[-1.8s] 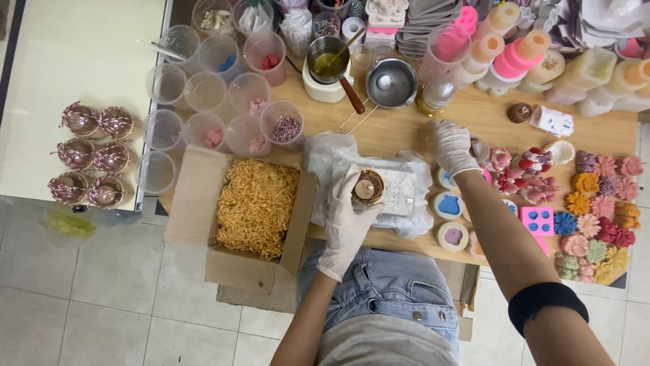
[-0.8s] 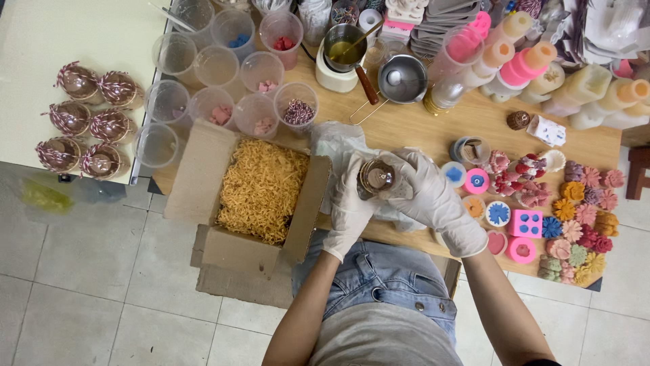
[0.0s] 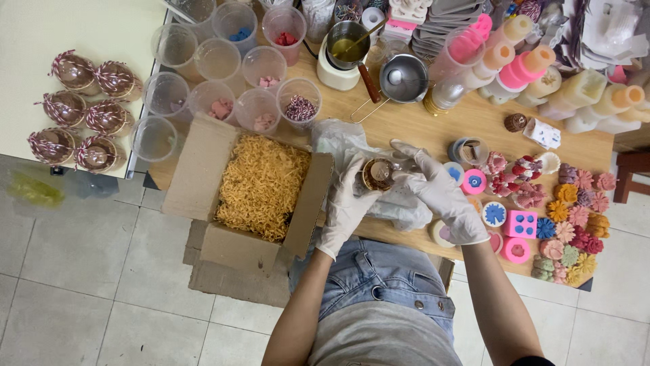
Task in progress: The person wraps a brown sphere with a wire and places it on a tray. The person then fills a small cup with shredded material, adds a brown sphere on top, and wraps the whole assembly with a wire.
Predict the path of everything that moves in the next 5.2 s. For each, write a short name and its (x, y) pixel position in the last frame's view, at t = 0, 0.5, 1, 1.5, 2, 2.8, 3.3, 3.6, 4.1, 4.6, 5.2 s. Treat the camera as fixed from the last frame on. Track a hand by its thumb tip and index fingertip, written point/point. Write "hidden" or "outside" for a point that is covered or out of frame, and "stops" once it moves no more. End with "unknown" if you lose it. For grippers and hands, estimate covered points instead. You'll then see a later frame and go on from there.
clear plastic dome lid: (402, 168) (380, 173) (377, 174) stops
red and white twine: hidden hidden hidden hidden hidden (295, 113) (287, 87) (296, 74) outside (353, 29) (370, 68)
left hand: (380, 193)/(360, 156) (379, 193)/(358, 153) (380, 193)/(363, 155) (385, 192)/(365, 151) (378, 227)/(352, 174) (316, 231)/(310, 205) (295, 103)/(278, 64) (298, 92)/(295, 83) (298, 108)/(296, 103) (343, 58)/(344, 49) (312, 106)/(309, 122)
right hand: (402, 180)/(395, 146) (380, 193)/(376, 151) (376, 198)/(375, 156) (376, 198)/(373, 154) (409, 178)/(419, 151) (302, 98)/(305, 91) (293, 81)/(294, 72) (302, 50)/(303, 41) outside outside (432, 23)/(430, 11)

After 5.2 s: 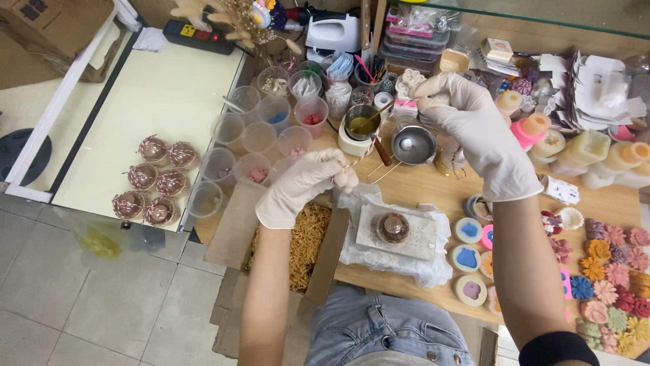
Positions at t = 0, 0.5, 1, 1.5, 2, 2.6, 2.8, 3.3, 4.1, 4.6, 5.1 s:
red and white twine: (381, 137) (405, 158) (431, 165) (417, 152) (422, 155) (424, 146) (423, 145) (426, 145) (428, 199) (408, 230) (404, 218)
left hand: (337, 166)/(335, 178) (378, 161)/(392, 156) (385, 187)/(381, 195) (362, 179)/(373, 181) (347, 185)/(349, 190) (341, 188)/(347, 192) (341, 187)/(343, 190) (328, 194)/(329, 200) (319, 273)/(323, 277) (402, 234)/(405, 228) (386, 236)/(383, 239)
right hand: (424, 106)/(421, 98) (436, 103)/(425, 89) (475, 90)/(466, 74) (474, 127)/(461, 105) (506, 116)/(498, 95) (509, 73)/(484, 85) (498, 74)/(485, 81) (508, 84)/(510, 83) (542, 137)/(524, 135) (419, 232)/(407, 224) (418, 211)/(409, 203)

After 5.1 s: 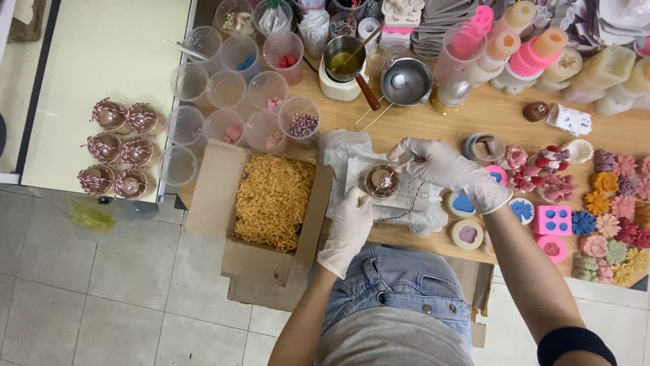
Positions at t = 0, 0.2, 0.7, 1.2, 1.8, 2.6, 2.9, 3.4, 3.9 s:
small wicker basket with brown sphere: (382, 182) (382, 182) (382, 182) (384, 184) (394, 196) (362, 158) (359, 150) (370, 160) (370, 169)
clear plastic dome lid: (382, 181) (382, 181) (382, 181) (385, 182) (395, 194) (362, 156) (359, 148) (371, 158) (371, 166)
red and white twine: (388, 178) (389, 178) (396, 172) (401, 175) (401, 185) (371, 185) stops
left hand: (369, 198)/(366, 201) (377, 199)/(365, 191) (392, 170)/(383, 150) (389, 186)/(384, 170) (398, 196)/(394, 179) (363, 153)/(357, 141) (357, 145)/(354, 133) (371, 157)/(366, 143) (374, 170)/(367, 155)
right hand: (404, 170)/(393, 160) (405, 170)/(392, 161) (401, 169)/(390, 163) (408, 176)/(398, 164) (416, 170)/(409, 158) (380, 179)/(378, 180) (377, 205)/(381, 194) (375, 200)/(374, 174) (387, 186)/(374, 173)

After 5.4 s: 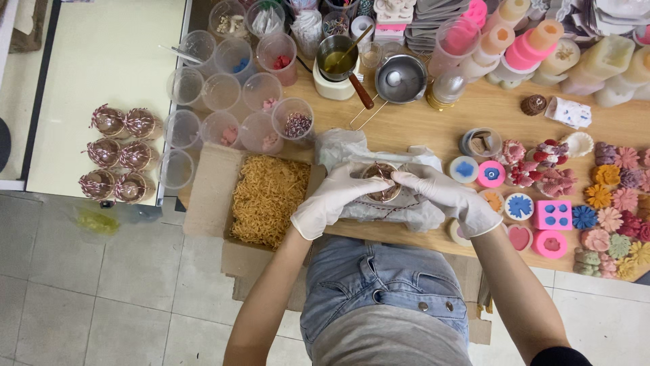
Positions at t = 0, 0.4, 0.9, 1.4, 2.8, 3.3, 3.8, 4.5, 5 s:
red and white twine: (386, 198) (389, 197) (392, 187) (391, 183) (390, 182) (400, 183) (403, 187) (407, 161) (413, 160)
left hand: (386, 184)/(383, 173) (388, 182)/(388, 177) (391, 181)/(389, 171) (392, 187)/(389, 175) (381, 167)/(368, 159) (340, 158)/(346, 154) (343, 164)/(330, 162) (401, 170)/(408, 149) (408, 164)/(412, 156)
right hand: (395, 175)/(390, 178) (395, 180)/(392, 177) (408, 203)/(403, 167) (383, 215)/(382, 164) (401, 205)/(394, 160) (442, 192)/(432, 178) (458, 205)/(459, 193) (432, 176)/(429, 154) (416, 149)/(415, 130)

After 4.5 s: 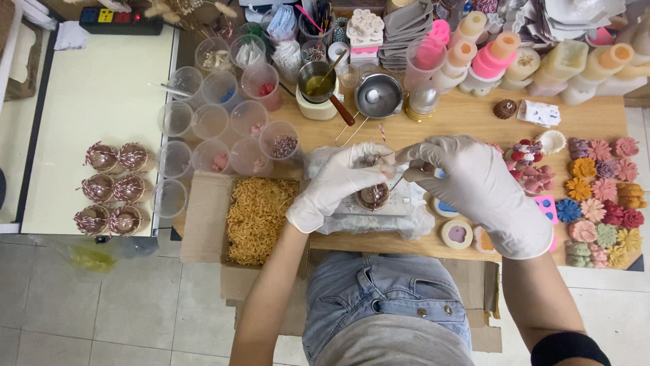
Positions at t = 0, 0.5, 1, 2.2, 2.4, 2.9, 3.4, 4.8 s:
red and white twine: (384, 168) (390, 167) (381, 161) (373, 167) (378, 169) (382, 181) (379, 181) (376, 191)
left hand: (380, 177)/(385, 157) (387, 172)/(390, 163) (374, 161)/(377, 154) (388, 182)/(393, 173) (388, 180)/(394, 172) (383, 184)/(383, 177) (373, 179)/(372, 178) (319, 232)/(320, 229)
right hand: (408, 178)/(403, 158) (389, 155)/(387, 138) (393, 171)/(387, 148) (396, 170)/(385, 152) (400, 165)/(396, 159) (399, 183)/(396, 171) (389, 177)/(388, 175) (433, 169)/(434, 166)

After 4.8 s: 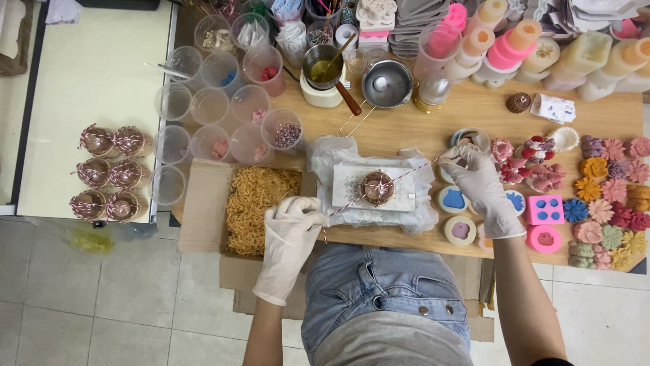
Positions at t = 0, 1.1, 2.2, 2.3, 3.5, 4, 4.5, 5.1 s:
left hand: (322, 228)/(323, 225) (365, 207)/(357, 199) (378, 183)/(371, 178) (378, 184)/(365, 181) (389, 189)/(385, 176) (385, 188)/(385, 181) (382, 185)/(380, 180) (379, 189)/(376, 181)
right hand: (442, 164)/(444, 161) (405, 188)/(403, 179) (401, 188)/(396, 177) (401, 187)/(396, 177) (395, 188)/(392, 178) (394, 185)/(387, 174) (395, 182)/(391, 179) (396, 196)/(391, 190)

